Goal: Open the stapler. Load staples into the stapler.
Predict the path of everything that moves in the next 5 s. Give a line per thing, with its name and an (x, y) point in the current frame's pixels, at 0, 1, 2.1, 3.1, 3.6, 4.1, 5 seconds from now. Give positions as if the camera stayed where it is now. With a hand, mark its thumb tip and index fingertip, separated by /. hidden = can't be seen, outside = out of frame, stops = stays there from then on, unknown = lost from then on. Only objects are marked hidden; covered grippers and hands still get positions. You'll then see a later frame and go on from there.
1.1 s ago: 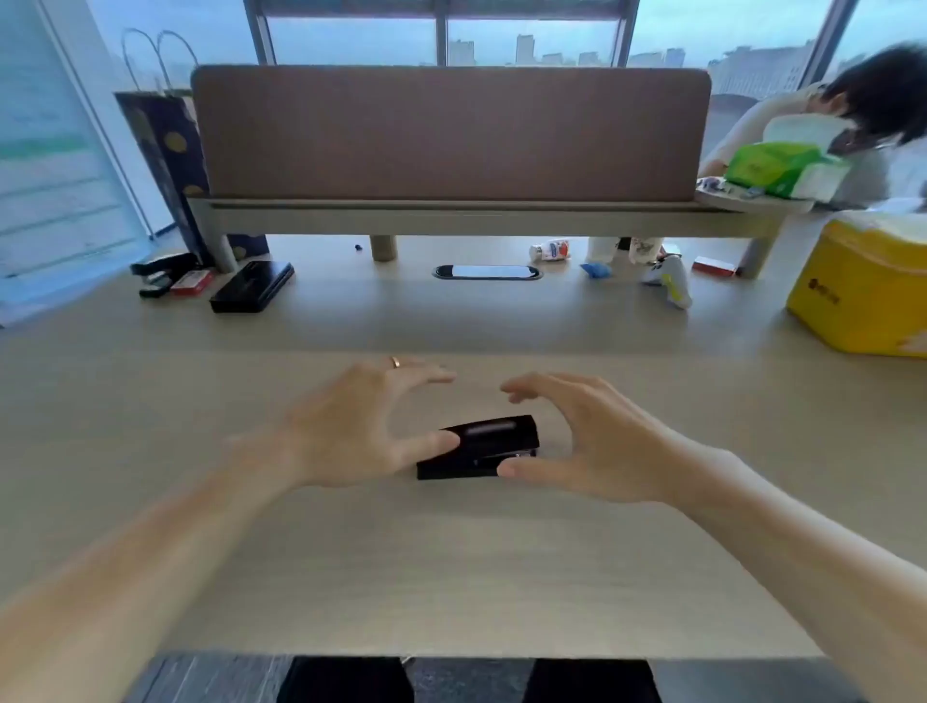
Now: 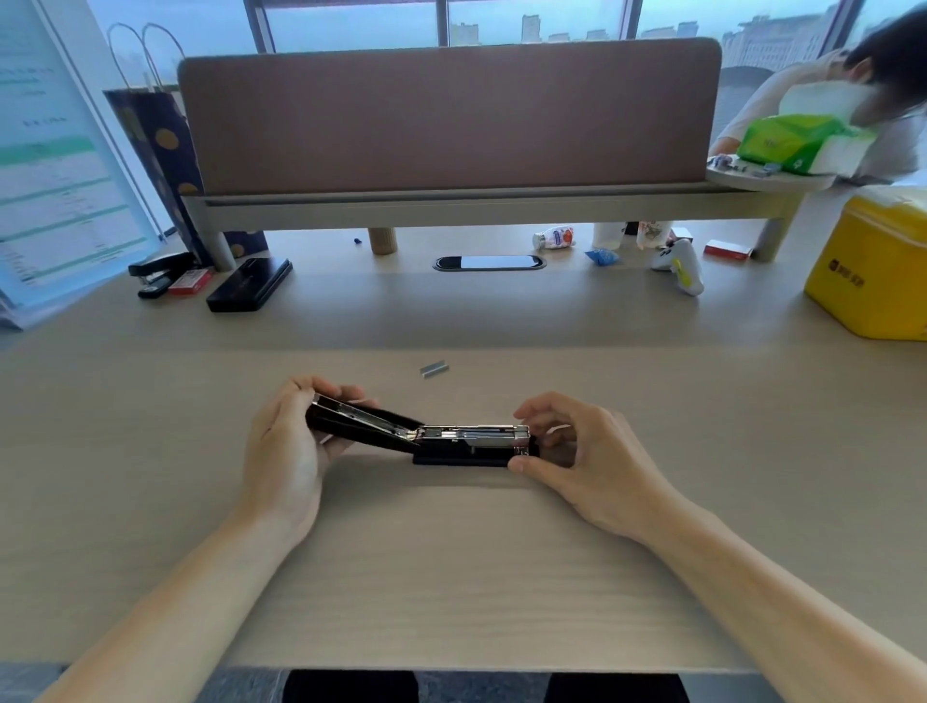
black stapler: (442, 439) (443, 445) (462, 448) (458, 452) (461, 453) (473, 453) (469, 450)
silver strip of staples: (433, 370) (433, 365) (497, 392) (497, 426) (499, 428) (505, 431) hidden
left hand: (310, 398)/(331, 398) (441, 370)/(432, 344) (488, 392)/(480, 391) (482, 430)/(486, 425) (484, 431)/(491, 428) (491, 432)/(505, 430) (474, 439)/(478, 434)
right hand: (512, 465)/(517, 423) (515, 473)/(516, 417) (512, 386)/(512, 394) (524, 443)/(518, 437) (527, 441)/(525, 433) stops

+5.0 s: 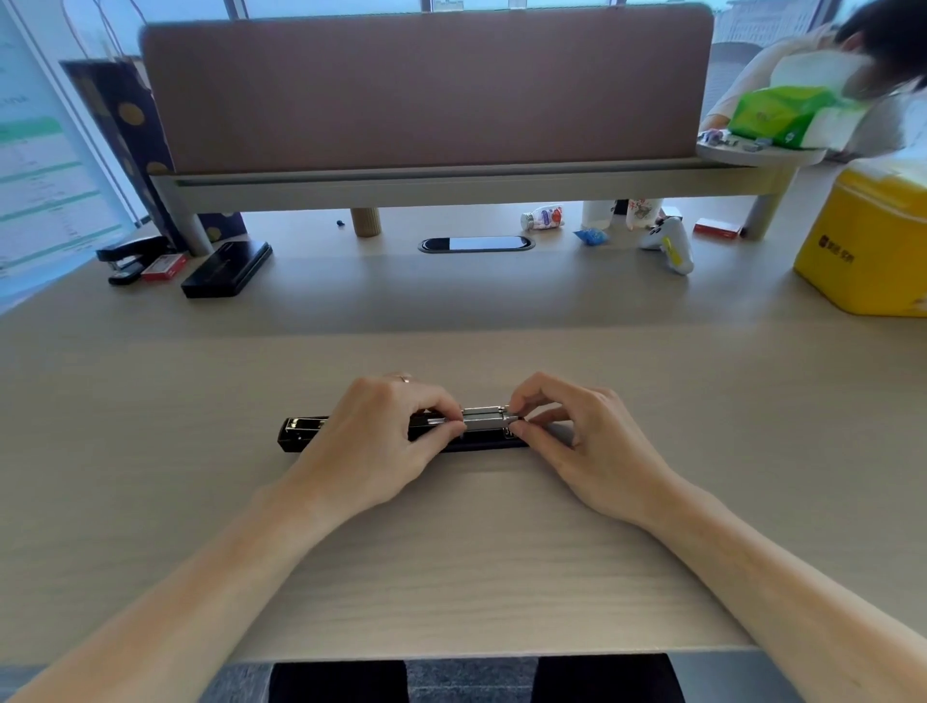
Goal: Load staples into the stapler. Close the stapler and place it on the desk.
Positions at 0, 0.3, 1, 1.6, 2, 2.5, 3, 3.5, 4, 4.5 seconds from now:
black stapler: (456, 433) (457, 433) (450, 430) (475, 423) (492, 423) (503, 422) (503, 422) (462, 412) (416, 347) (412, 260)
left hand: (462, 423)/(466, 417) (466, 426)/(467, 414) (393, 413)/(421, 364) (495, 432)/(507, 394) (519, 347)/(474, 414) (522, 350)/(477, 418) (525, 349)/(480, 416) (436, 425)/(427, 395) (394, 370)/(378, 343) (405, 279)/(387, 265)
right hand: (517, 422)/(518, 417) (518, 420)/(519, 415) (515, 424)/(507, 412) (513, 426)/(526, 359) (514, 425)/(526, 348) (506, 441)/(523, 352) (511, 443)/(523, 354) (488, 451)/(505, 350) (479, 426)/(494, 341) (456, 371)/(464, 307)

